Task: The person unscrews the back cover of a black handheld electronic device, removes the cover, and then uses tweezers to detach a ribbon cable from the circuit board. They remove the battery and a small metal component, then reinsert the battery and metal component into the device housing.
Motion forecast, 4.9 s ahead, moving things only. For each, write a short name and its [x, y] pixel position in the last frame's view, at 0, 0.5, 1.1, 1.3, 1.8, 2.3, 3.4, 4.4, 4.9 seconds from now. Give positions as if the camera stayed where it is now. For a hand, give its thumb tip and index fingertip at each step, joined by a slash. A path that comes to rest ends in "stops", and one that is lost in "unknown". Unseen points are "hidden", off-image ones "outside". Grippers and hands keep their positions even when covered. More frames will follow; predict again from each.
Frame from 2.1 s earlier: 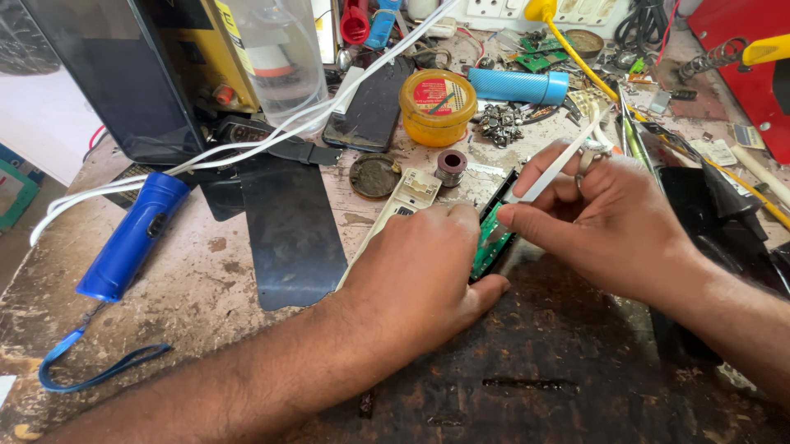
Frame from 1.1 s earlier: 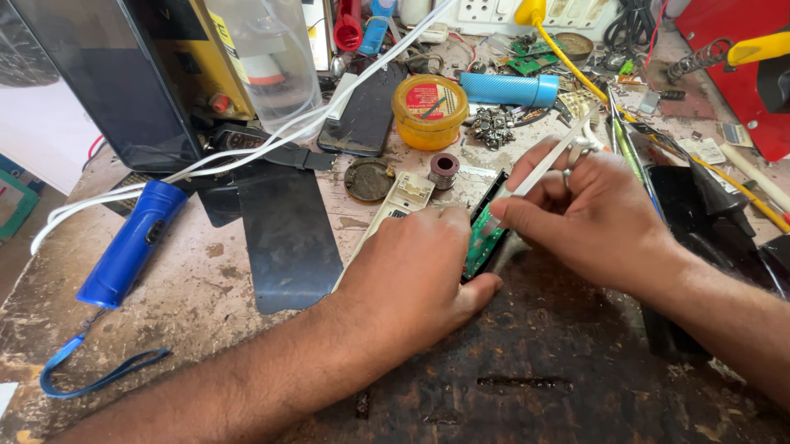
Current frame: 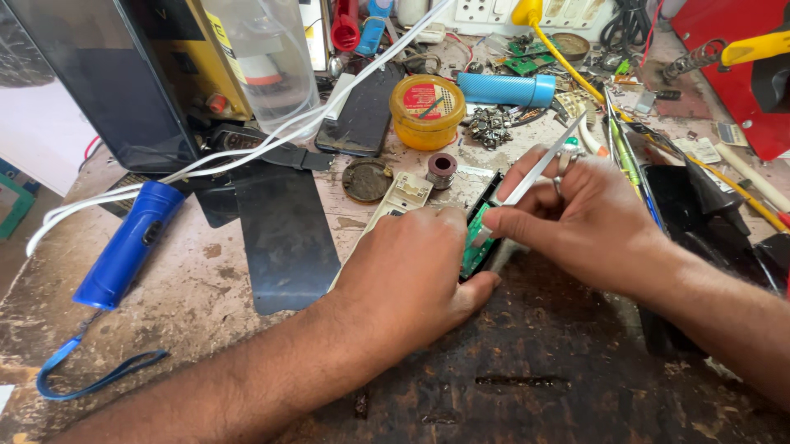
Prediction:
right hand: [497, 220]/[505, 206] [501, 219]/[512, 220] [499, 219]/[512, 203] [500, 214]/[511, 195] [499, 224]/[508, 210] [501, 214]/[509, 196] [496, 224]/[504, 207] [490, 227]/[497, 207] [506, 205]/[518, 190]

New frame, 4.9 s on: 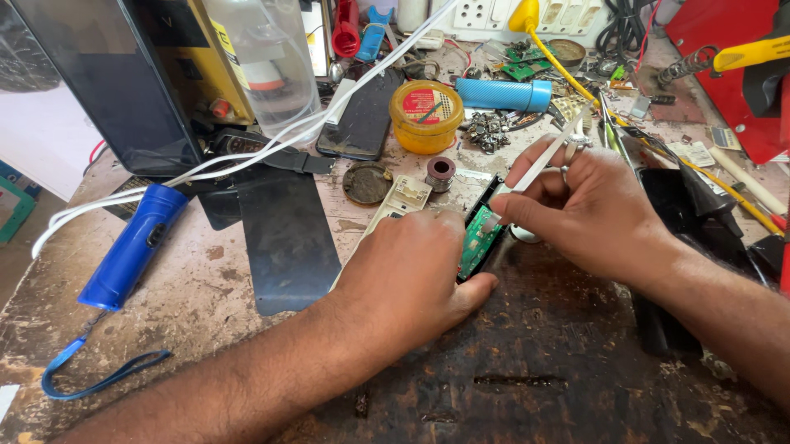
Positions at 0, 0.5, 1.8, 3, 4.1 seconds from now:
metal tweezers: [538, 166] [536, 169] [529, 172] [529, 174] [520, 179]
right hand: [503, 207]/[515, 192] [499, 214]/[511, 202] [496, 221]/[514, 228] [494, 223]/[504, 206] [492, 228]/[493, 205]

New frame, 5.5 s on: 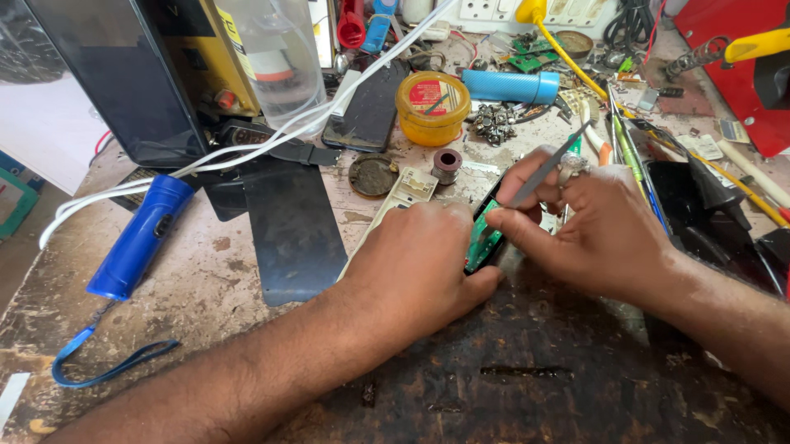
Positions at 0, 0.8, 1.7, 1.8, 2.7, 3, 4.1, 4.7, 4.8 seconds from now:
black device with green circuit board: [483, 231] [509, 187] [517, 115] [521, 119] [529, 127] [535, 132] [514, 121] [498, 131] [497, 129]
metal tweezers: [538, 176] [608, 116] [606, 140] [605, 145] [605, 145] [605, 145] [605, 145] [578, 168] [584, 178]
left hand: [490, 275]/[451, 243] [504, 243]/[466, 200] [524, 211]/[518, 129] [523, 214]/[519, 133] [503, 225]/[519, 130] [458, 188]/[522, 122] [474, 193]/[505, 124] [491, 208]/[505, 126] [492, 220]/[504, 119]
right hand: [494, 225]/[508, 215] [580, 150]/[583, 115] [581, 177]/[546, 144] [565, 190]/[528, 142] [604, 162]/[636, 104] [576, 182]/[616, 86] [627, 102]/[654, 51] [569, 206]/[592, 197] [590, 199]/[594, 180]

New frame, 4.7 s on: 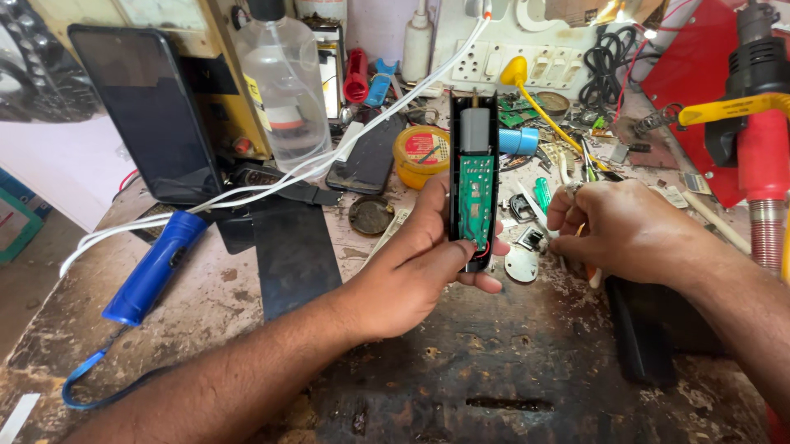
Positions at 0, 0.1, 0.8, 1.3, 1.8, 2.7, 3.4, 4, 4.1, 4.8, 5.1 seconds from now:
black device with green circuit board: [474, 183] [473, 180] [501, 230] [499, 226] [499, 227] [496, 231] stops
metal tweezers: [541, 216] [547, 224] [582, 177] [565, 186] [561, 204] [541, 219] [542, 214] [534, 225] [544, 209] [538, 219] [525, 229]
left hand: [468, 249]/[480, 178] [469, 258]/[479, 172] [493, 300]/[509, 214] [494, 296]/[509, 211] [491, 296]/[511, 214] [489, 298]/[511, 220] [487, 297]/[510, 219] [491, 298]/[511, 222] stops
right hand: [544, 248]/[565, 240] [563, 242]/[567, 225] [543, 214]/[560, 228] [534, 220]/[542, 208] [527, 224]/[543, 230] [517, 246]/[531, 251] [518, 242]/[536, 249] [510, 250]/[539, 269] [517, 239]/[527, 239] [514, 250]/[525, 248] [509, 259]/[524, 261]

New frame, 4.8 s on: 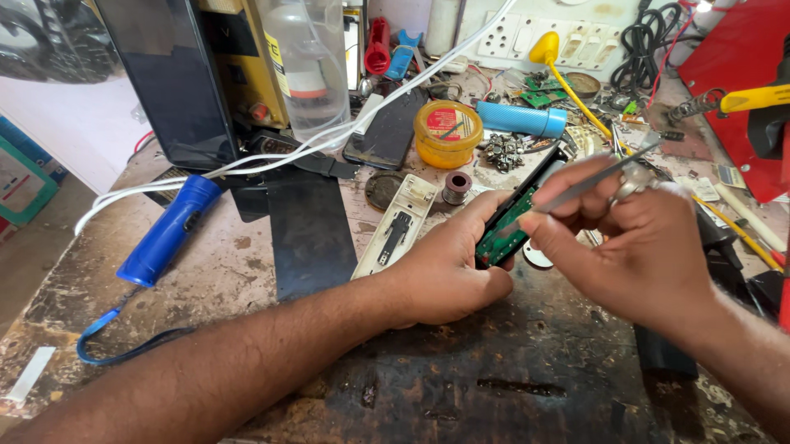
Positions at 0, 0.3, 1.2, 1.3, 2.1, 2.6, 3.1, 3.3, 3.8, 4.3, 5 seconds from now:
metal tweezers: [579, 187] [564, 199] [567, 197] [581, 187] [560, 206] [574, 195] [562, 207] [562, 207] [565, 202] [578, 189] [601, 169]
right hand: [537, 230]/[548, 228] [530, 239]/[545, 242] [531, 243]/[539, 239] [537, 224]/[574, 232] [532, 246]/[559, 258] [537, 242]/[554, 246] [529, 249]/[541, 241] [527, 247]/[550, 242] [525, 242]/[537, 222] [540, 225]/[558, 227] [546, 209]/[560, 215]

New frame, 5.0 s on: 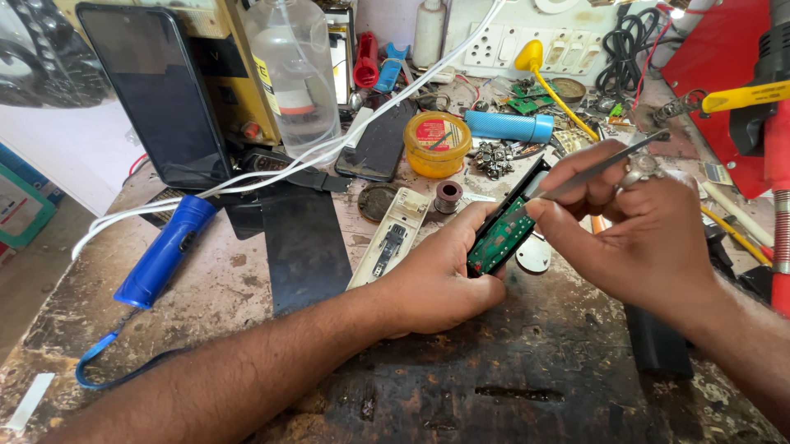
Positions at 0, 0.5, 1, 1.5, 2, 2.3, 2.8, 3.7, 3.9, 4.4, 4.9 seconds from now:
metal tweezers: [585, 175] [585, 179] [567, 196] [570, 187] [554, 202] [554, 200] [556, 200] [557, 200] [567, 185] [575, 176] [568, 189]
right hand: [534, 216]/[549, 221] [536, 218]/[551, 215] [530, 227]/[543, 220] [528, 222]/[536, 220] [517, 236]/[530, 225] [516, 236]/[532, 226] [517, 236]/[532, 233] [515, 229]/[542, 233] [524, 222]/[528, 210] [530, 216]/[543, 192] [525, 221]/[535, 210]

